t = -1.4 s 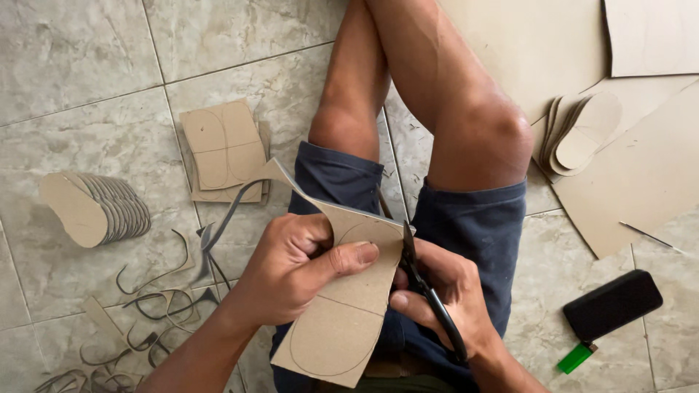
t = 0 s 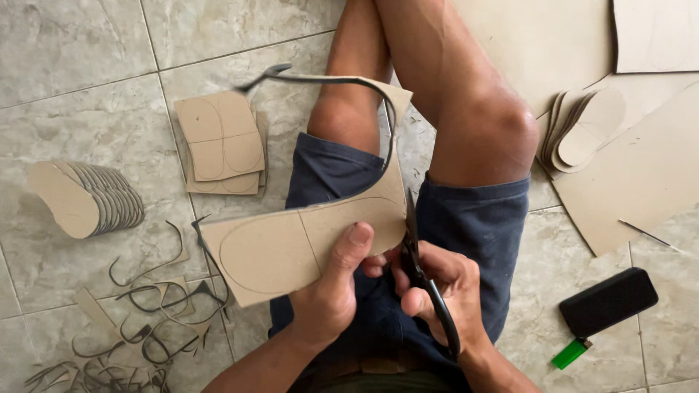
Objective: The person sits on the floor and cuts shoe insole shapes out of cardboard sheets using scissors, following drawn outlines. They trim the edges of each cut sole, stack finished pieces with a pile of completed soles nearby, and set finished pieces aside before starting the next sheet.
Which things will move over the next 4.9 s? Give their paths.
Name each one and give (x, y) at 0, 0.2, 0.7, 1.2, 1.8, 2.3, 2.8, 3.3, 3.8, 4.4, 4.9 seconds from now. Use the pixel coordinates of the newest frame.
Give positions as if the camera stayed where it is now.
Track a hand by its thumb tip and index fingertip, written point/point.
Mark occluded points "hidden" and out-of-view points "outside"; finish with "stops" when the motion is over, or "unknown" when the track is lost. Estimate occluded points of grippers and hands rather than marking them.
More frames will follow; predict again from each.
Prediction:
black scissors: (421, 275) (417, 276) (420, 275) (416, 284) (409, 284) (415, 286) (430, 300) (444, 323) (426, 294) (425, 295) (420, 292)
cardboard insole with dark backing: (306, 242) (304, 245) (309, 235) (306, 216) (312, 197) (336, 204) (363, 239) (375, 259) (371, 278) (373, 302) (354, 310)
long thin cardboard offcut strip: (355, 81) (358, 80) (400, 95) (431, 82) (536, 180) (581, 225) (557, 173) (476, 184) (451, 188) (442, 170) (434, 183)
left hand: (360, 230)/(375, 238) (359, 234)/(371, 240) (362, 235)/(364, 243) (355, 239)/(353, 243) (344, 226)/(343, 227) (344, 220)/(349, 231) (371, 248)/(376, 269) (365, 247)/(375, 269) (366, 257)/(377, 273) (370, 278)/(378, 294) (360, 287)/(379, 287)
right hand: (406, 303)/(384, 263) (405, 304)/(389, 263) (416, 308)/(394, 264) (408, 319)/(386, 276) (397, 330)/(398, 295) (394, 318)/(413, 300) (391, 302)/(396, 285) (397, 297)/(410, 293) (391, 300)/(395, 291) (401, 303)/(401, 291) (390, 312)/(401, 305)

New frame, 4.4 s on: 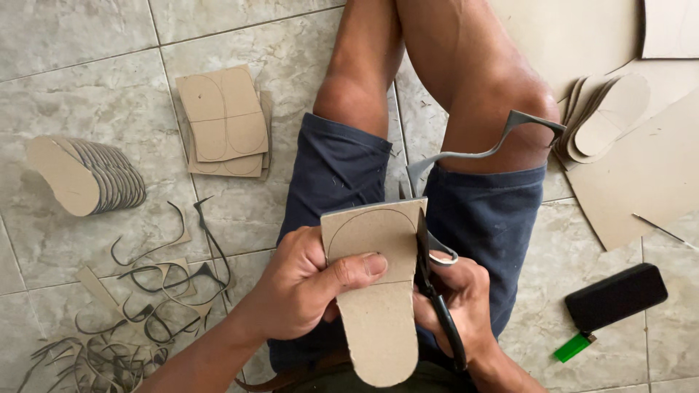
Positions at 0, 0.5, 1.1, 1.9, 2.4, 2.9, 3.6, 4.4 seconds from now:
black scissors: (428, 284) (424, 281) (439, 280) (430, 287) (435, 288) (428, 288) (423, 296) (443, 289)
cardboard insole with dark backing: (376, 289) (356, 297) (326, 269) (315, 244) (323, 245) (318, 240) (311, 242) (308, 229)
long thin cardboard offcut strip: (453, 155) (443, 168) (436, 166) (437, 156) (431, 168) stops
left hand: (374, 264)/(381, 281) (364, 273)/(382, 274) (318, 182)/(346, 214) (351, 242)/(363, 244) (359, 246)/(366, 243) (356, 250)/(360, 245) (351, 266)/(346, 278) (339, 248)/(343, 254)
right hand: (404, 291)/(404, 279) (393, 300)/(404, 294) (411, 305)/(404, 282) (410, 317)/(392, 273) (434, 323)/(404, 273) (418, 324)/(410, 294) (415, 336)/(409, 303) (418, 324)/(432, 303)

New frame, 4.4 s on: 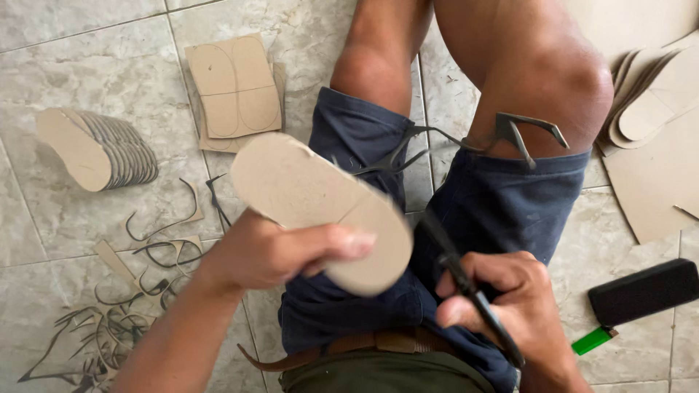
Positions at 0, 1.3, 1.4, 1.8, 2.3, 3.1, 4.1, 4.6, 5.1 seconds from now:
black scissors: (461, 278) (454, 258) (475, 220) (473, 223) (480, 220) (548, 205) (554, 170) (439, 179) (420, 201)
cardboard insole with dark backing: (322, 213) (402, 198) (390, 193) (403, 204) (413, 200) (472, 176) (675, 91) stops
long thin cardboard offcut strip: (437, 131) (437, 131) (437, 131) (437, 131) (437, 131) (437, 131) (407, 137) (233, 232) (229, 250)
left hand: (354, 233)/(358, 240) (374, 195)/(388, 177) (365, 197)/(378, 177) (382, 208)/(393, 194) (361, 184)/(401, 186) (415, 177)/(413, 111) (397, 179)/(396, 170) (229, 245)/(224, 240) (278, 132)/(249, 105)
right hand: (434, 314)/(448, 291) (429, 250)/(437, 257) (446, 233)/(442, 237) (422, 249)/(427, 228) (429, 235)/(435, 223) (488, 226)/(476, 210) (516, 170)/(525, 169) (404, 234)/(427, 169) (405, 225)/(427, 195)

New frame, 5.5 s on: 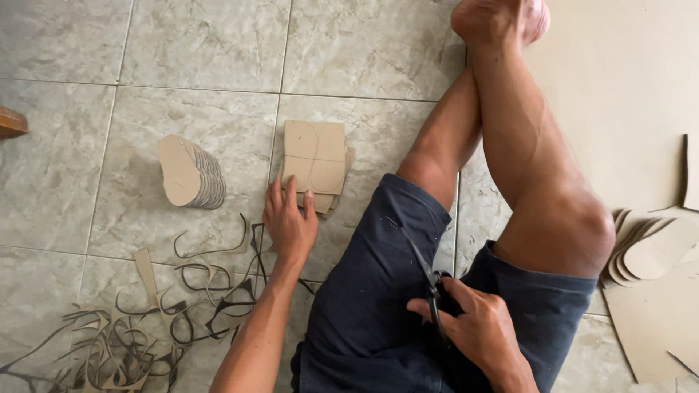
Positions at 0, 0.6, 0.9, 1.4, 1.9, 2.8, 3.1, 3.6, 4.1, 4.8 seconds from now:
black scissors: (431, 286) (452, 284) (460, 291) (450, 304) (449, 315) (451, 332) (451, 334) (447, 329) (459, 334) (456, 344)
cardboard sheet with insole outlines: (313, 157) (268, 138) (403, 161) (414, 176) (422, 189) (426, 234) (428, 237) (423, 248) (433, 266) (430, 296)
left hand: (317, 179)/(292, 153) (307, 169)/(307, 171) (418, 217)/(423, 221) (416, 238)/(416, 254) (421, 249)/(422, 266) (417, 271)/(421, 283) (417, 273)/(420, 288) (409, 264)/(410, 279) (418, 267)/(413, 284) (416, 274)/(415, 297)
right hand: (415, 306)/(440, 282) (435, 311)/(437, 299) (462, 317)/(436, 309) (451, 331)/(420, 281) (435, 344)/(427, 302) (422, 335)/(432, 316) (424, 337)/(435, 338) (427, 354)/(433, 337) (428, 333)/(435, 318) (433, 344)/(442, 341)

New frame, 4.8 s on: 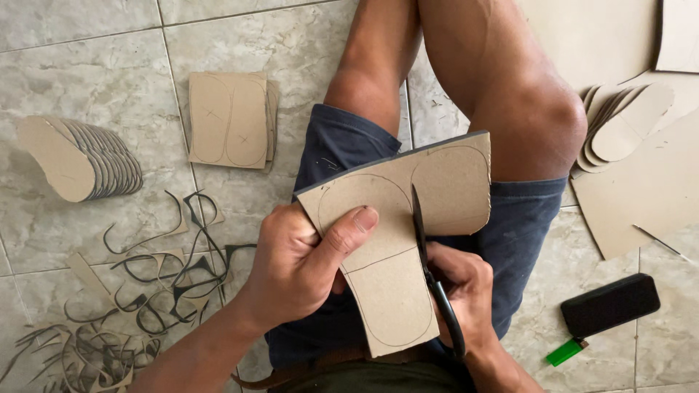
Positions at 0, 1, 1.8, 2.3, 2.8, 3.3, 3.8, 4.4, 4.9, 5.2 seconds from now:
black scissors: (428, 273) (431, 276) (426, 281) (428, 261) (423, 265) (432, 275) (437, 279) (439, 283) (438, 290) (448, 288)
cardboard sheet with insole outlines: (384, 240) (362, 280) (324, 265) (326, 230) (313, 224) (315, 241) (315, 226) (315, 209) (317, 192) (343, 175)
left hand: (364, 221)/(370, 243) (374, 243)/(381, 245) (347, 173)/(368, 217) (376, 219)/(392, 237) (352, 212)/(367, 231) (378, 232)/(394, 242) (379, 229)/(383, 238) (381, 241)/(384, 236) (378, 246)/(381, 236) (363, 197)/(362, 207)
right hand: (404, 279)/(414, 272) (404, 292)/(413, 278) (401, 310)/(403, 289) (409, 294)/(396, 259) (403, 304)/(397, 271) (420, 312)/(404, 270) (430, 320)/(409, 279) (437, 329)/(413, 278) (440, 338)/(416, 286) (436, 334)/(418, 281)

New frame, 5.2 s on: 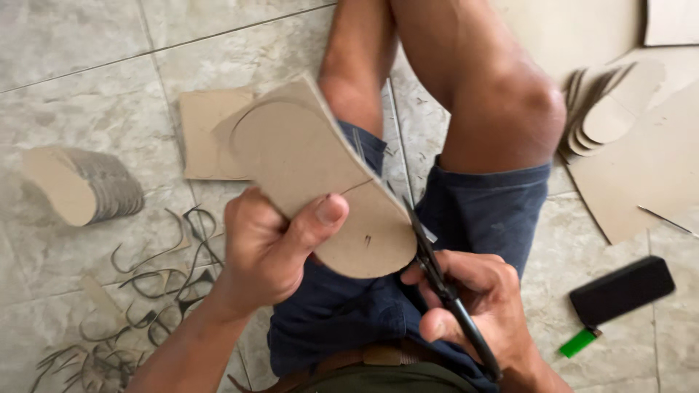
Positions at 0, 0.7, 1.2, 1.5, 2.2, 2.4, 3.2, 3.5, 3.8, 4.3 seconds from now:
black scissors: (441, 284) (440, 290) (447, 296) (452, 294) (455, 300) (457, 302) (449, 290) (440, 281) stops
cardboard sheet with insole outlines: (322, 180) (353, 208) (372, 235) (381, 242) (390, 261) (400, 280) (398, 298) (380, 299) (375, 300) (354, 295)
left hand: (343, 200)/(346, 209) (368, 230)/(377, 230) (381, 252)/(396, 248) (389, 247)/(400, 249) (388, 240)/(399, 228) (393, 249)/(402, 240) (392, 260)/(411, 243) (384, 259)/(405, 246) (381, 261)/(404, 253) (378, 263)/(396, 263)
right hand: (428, 331)/(414, 280) (435, 339)/(420, 285) (411, 302)/(412, 272) (416, 302)/(433, 285) (417, 304)/(434, 285) (419, 292)/(424, 256) (423, 287)/(418, 255) (415, 302)/(414, 269) (410, 303)/(418, 283) (412, 306)/(420, 286)

